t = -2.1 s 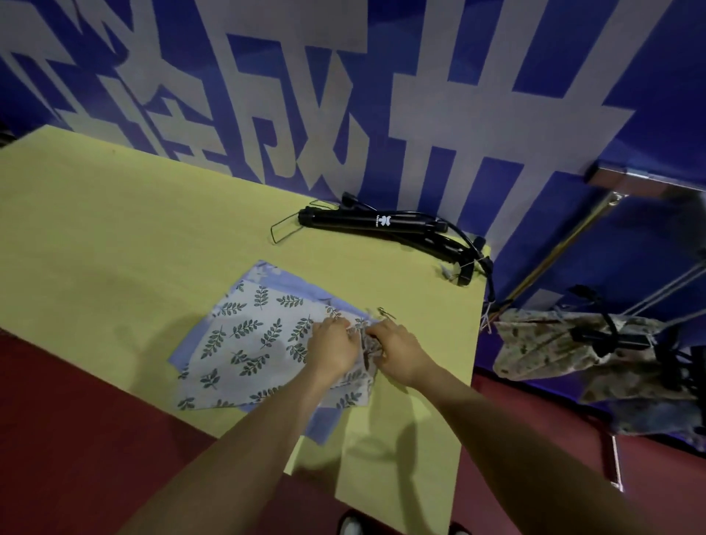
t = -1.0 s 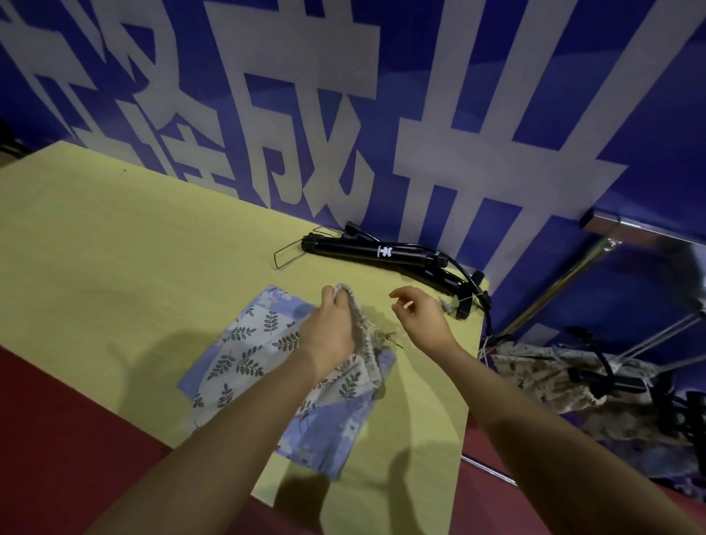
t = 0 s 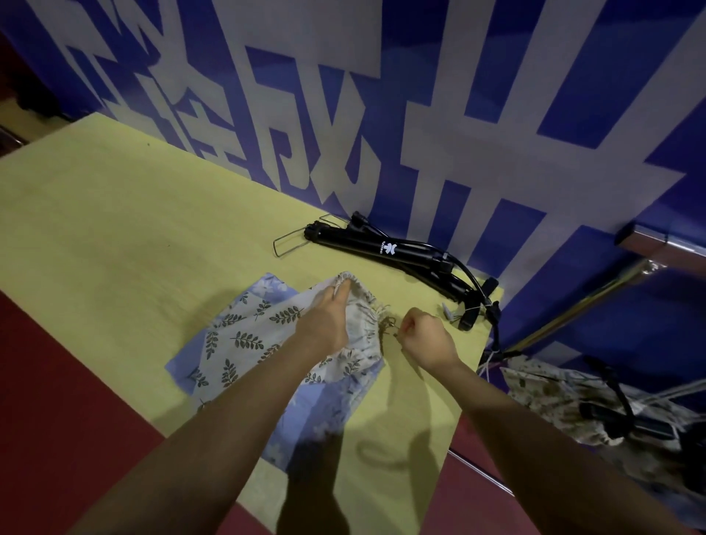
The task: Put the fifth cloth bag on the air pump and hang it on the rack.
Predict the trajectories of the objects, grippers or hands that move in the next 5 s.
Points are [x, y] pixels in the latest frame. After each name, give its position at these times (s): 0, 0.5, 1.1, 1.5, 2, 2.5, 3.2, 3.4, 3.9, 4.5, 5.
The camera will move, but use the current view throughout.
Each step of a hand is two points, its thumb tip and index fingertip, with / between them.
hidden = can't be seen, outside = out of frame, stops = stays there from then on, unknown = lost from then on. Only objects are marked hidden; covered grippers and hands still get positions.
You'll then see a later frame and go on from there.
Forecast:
white leaf-print drawstring bag: [287, 340] [279, 337] [295, 313] [297, 314] [290, 319] [275, 316] [281, 325] [283, 327] [283, 331] [291, 313] [294, 311]
black air pump with white logo: [386, 248] [386, 248] [380, 246] [380, 248] [388, 230] [407, 259] [414, 281] [416, 288] [409, 294] [381, 231] [357, 191]
left hand: [338, 330]/[344, 276] [327, 313]/[337, 268] [306, 250]/[323, 235] [317, 256]/[329, 239] [310, 258]/[327, 242] [299, 255]/[300, 211] [311, 263]/[322, 211] [328, 273]/[323, 217] [313, 281]/[345, 229] [361, 259]/[353, 242] [342, 227]/[328, 222]
right hand: [404, 329]/[403, 330] [338, 304]/[336, 303] [384, 249]/[389, 226] [391, 251]/[386, 229] [389, 244]/[393, 216] [400, 286]/[419, 267] [417, 308]/[423, 277] [422, 321]/[428, 285] [423, 299]/[410, 265] [387, 255]/[383, 232] [358, 255]/[366, 270]

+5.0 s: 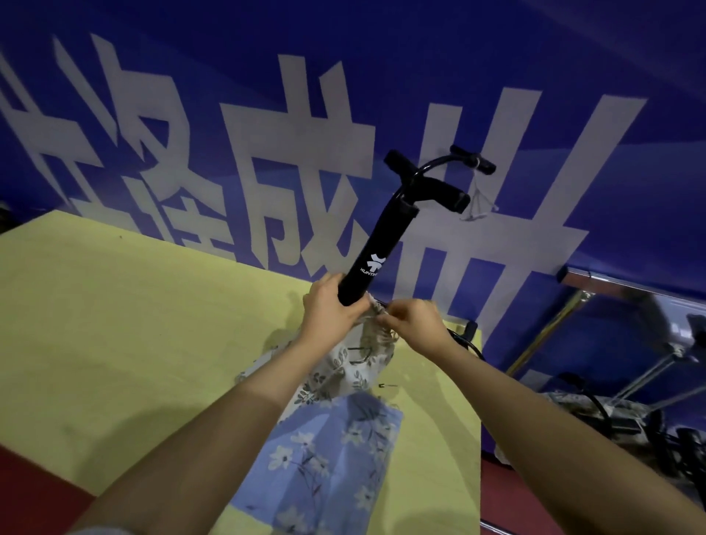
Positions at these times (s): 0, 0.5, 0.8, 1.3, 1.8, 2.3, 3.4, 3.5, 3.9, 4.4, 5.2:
white leaf-print drawstring bag: [331, 373] [336, 381] [335, 383] [321, 380] [312, 371] [315, 373] [306, 367] [299, 363] [325, 331] [431, 327] [609, 519]
black air pump with white logo: [373, 263] [359, 282] [358, 293] [356, 301] [348, 288] [351, 297] [336, 265] [326, 259] [311, 230] [405, 297] outside
left hand: [368, 292]/[353, 290] [356, 307]/[339, 304] [351, 321]/[336, 299] [326, 304]/[330, 274] [327, 288]/[361, 238] [311, 290]/[340, 262] [340, 259]/[338, 252] [328, 257]/[327, 248] [317, 216]/[312, 198] [437, 256]/[395, 249] [692, 431]/[636, 403]
right hand: [378, 315]/[387, 326] [390, 285]/[386, 287] [363, 271]/[368, 263] [346, 295]/[352, 287] [350, 313]/[344, 291] [387, 277]/[372, 274] [367, 203]/[360, 226] [359, 178]/[348, 208] [368, 104]/[347, 123] [459, 110]/[436, 131] outside

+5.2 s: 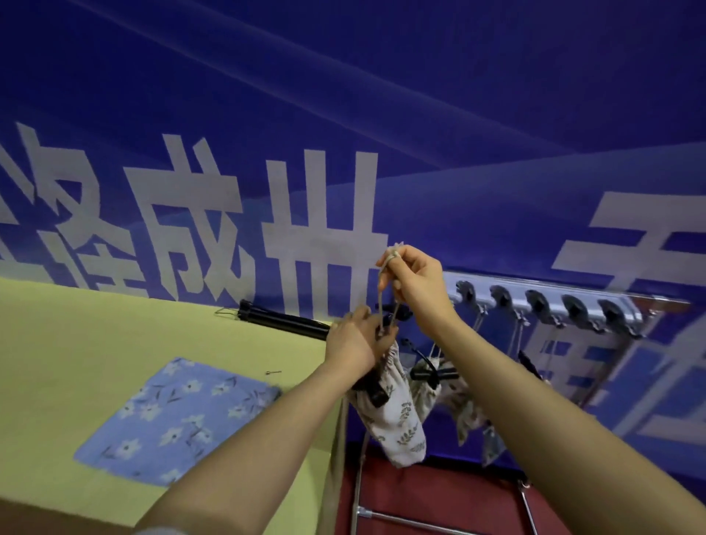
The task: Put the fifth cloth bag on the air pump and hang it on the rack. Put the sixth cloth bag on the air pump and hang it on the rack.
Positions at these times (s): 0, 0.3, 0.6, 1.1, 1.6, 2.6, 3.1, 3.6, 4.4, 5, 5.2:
white leaf-print drawstring bag: [393, 410] [407, 421] [411, 438] [495, 496] [607, 516] [557, 413] [557, 426] [557, 426] hidden hidden hidden
black air pump with white logo: [373, 386] [391, 402] [419, 421] [507, 482] [622, 490] [589, 397] [601, 400] [601, 400] hidden hidden hidden
left hand: [392, 323]/[378, 319] [390, 348]/[391, 334] [441, 363]/[414, 370] [527, 395]/[506, 386] [619, 409]/[612, 426] [587, 331]/[591, 342] [586, 337]/[587, 343] [516, 343]/[519, 352] [294, 348]/[298, 354] [258, 397]/[254, 396] [266, 404]/[254, 404]
right hand: [389, 254]/[378, 266] [413, 264]/[400, 274] [443, 302]/[432, 315] [528, 374]/[531, 394] [635, 400]/[654, 417] [609, 337]/[605, 341] [599, 351]/[604, 363] [547, 350]/[548, 360] [331, 350]/[326, 357] [280, 399]/[265, 392] [271, 398]/[266, 400]

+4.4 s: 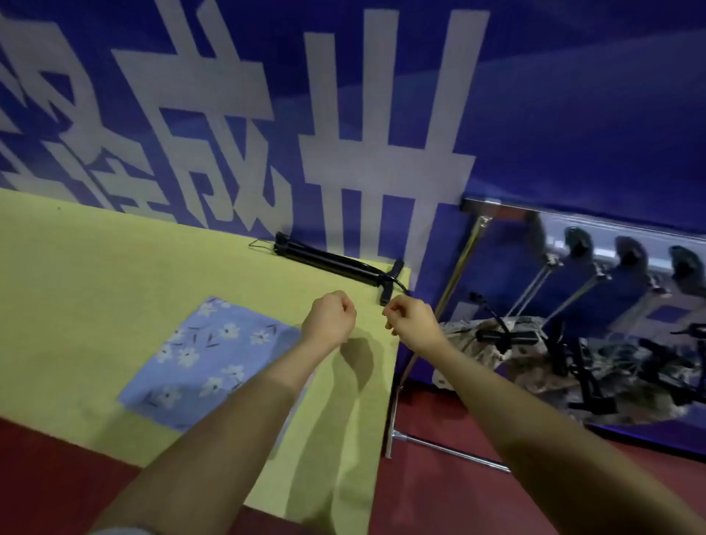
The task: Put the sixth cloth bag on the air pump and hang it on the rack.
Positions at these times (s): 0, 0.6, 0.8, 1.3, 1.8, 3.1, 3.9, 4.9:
blue floral drawstring bag: [210, 364] [225, 380] [227, 381] [238, 369] [235, 359] [265, 335] [266, 340] [271, 325]
black air pump: [333, 263] [333, 263] [333, 263] [333, 263] [333, 263] [333, 263] [334, 275] [370, 274]
left hand: [343, 306]/[348, 312] [300, 351]/[295, 350] [310, 360]/[296, 357] [272, 341]/[290, 326] [260, 304]/[263, 278] [293, 273]/[299, 247] [292, 278]/[298, 259] [277, 287]/[279, 244]
right hand: [389, 311]/[382, 319] [325, 354]/[307, 344] [315, 352]/[309, 353] [303, 306]/[299, 310] [326, 322]/[323, 312] [319, 269]/[319, 264] [326, 281]/[338, 267] [352, 281]/[358, 261]

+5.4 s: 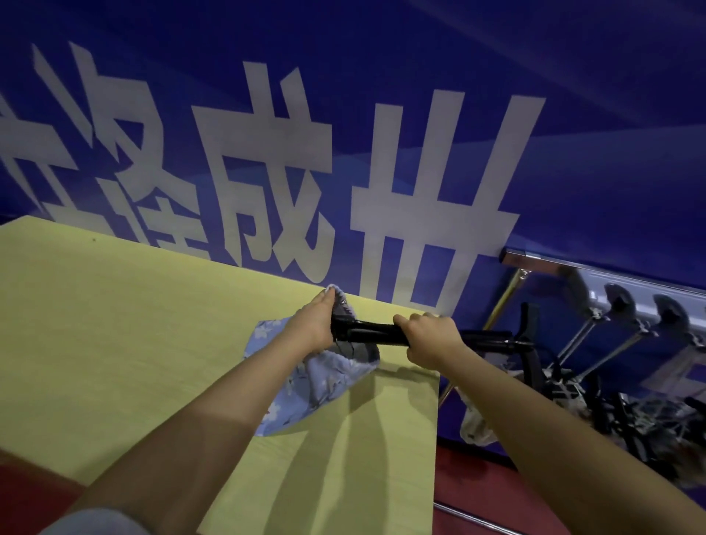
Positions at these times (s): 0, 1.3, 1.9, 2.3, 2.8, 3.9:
blue floral drawstring bag: [309, 373] [328, 361] [333, 356] [334, 352] [342, 342] [357, 341]
black air pump: [425, 336] [353, 240] [354, 243] [367, 256] [372, 270] [348, 297]
left hand: [330, 333]/[332, 283] [347, 296]/[330, 287] [341, 297]/[326, 282] [339, 313]/[336, 275] [323, 282]/[322, 247] [325, 277]/[337, 253]
right hand: [410, 335]/[398, 318] [356, 298]/[361, 307] [369, 268]/[364, 264] [354, 264]/[357, 253] [346, 286]/[363, 287] [400, 230]/[398, 244]

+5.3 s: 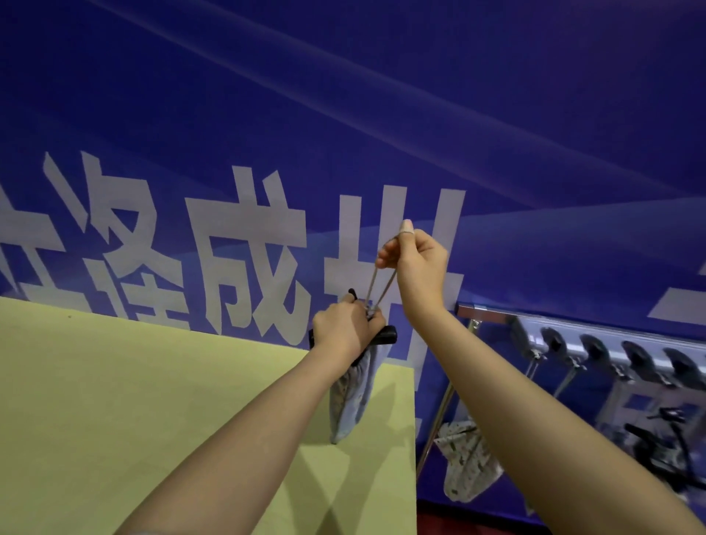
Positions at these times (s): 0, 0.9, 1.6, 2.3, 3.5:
blue floral drawstring bag: [355, 386] [566, 495] outside outside outside
black air pump: [364, 339] [574, 431] outside outside outside
left hand: [374, 302]/[354, 313] [559, 381]/[505, 378] outside outside outside
right hand: [407, 223]/[387, 245] [641, 280]/[634, 328] outside outside outside

